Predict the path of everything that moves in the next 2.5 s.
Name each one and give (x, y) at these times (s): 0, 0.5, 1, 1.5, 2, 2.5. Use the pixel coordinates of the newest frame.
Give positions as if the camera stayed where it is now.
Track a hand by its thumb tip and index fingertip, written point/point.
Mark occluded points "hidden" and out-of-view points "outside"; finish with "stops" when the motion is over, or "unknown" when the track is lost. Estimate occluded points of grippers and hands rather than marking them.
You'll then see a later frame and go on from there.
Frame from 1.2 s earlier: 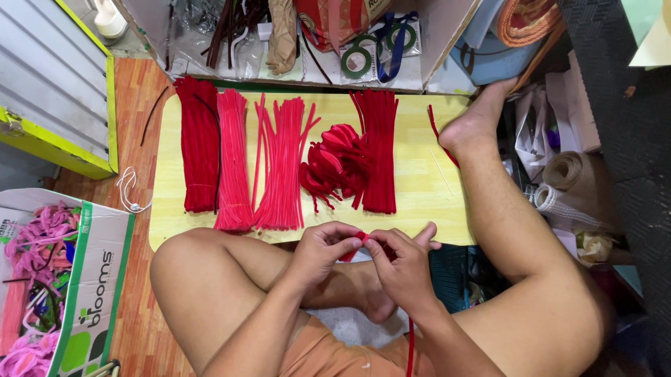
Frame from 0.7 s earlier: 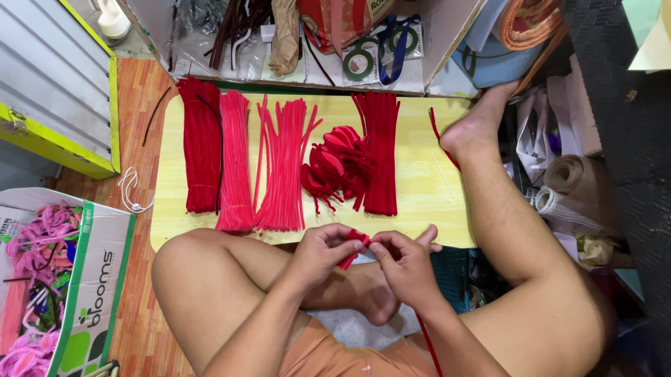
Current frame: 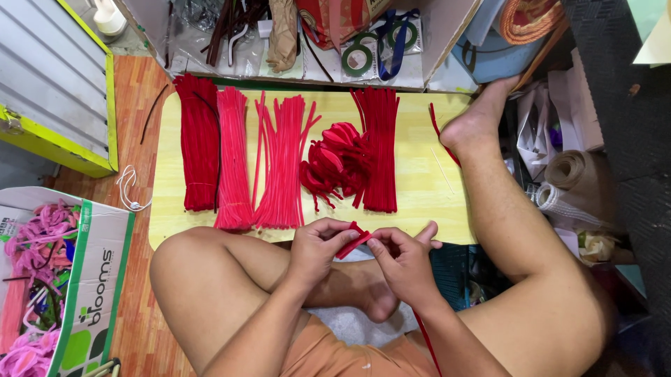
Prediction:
red pipe cleaner piece with long stem: (360, 238) (364, 234) (356, 230) (384, 218) (373, 257) (375, 279)
left hand: (357, 233)/(353, 225) (363, 236)/(360, 228) (344, 228)/(342, 224) (317, 203)/(324, 206) (372, 246)/(365, 259) (375, 251)/(380, 248)
right hand: (532, 67)/(472, 88) (536, 62)/(471, 88) (533, 62)/(472, 77) (531, 73)/(484, 80) (529, 69)/(473, 52) (529, 70)/(474, 57)

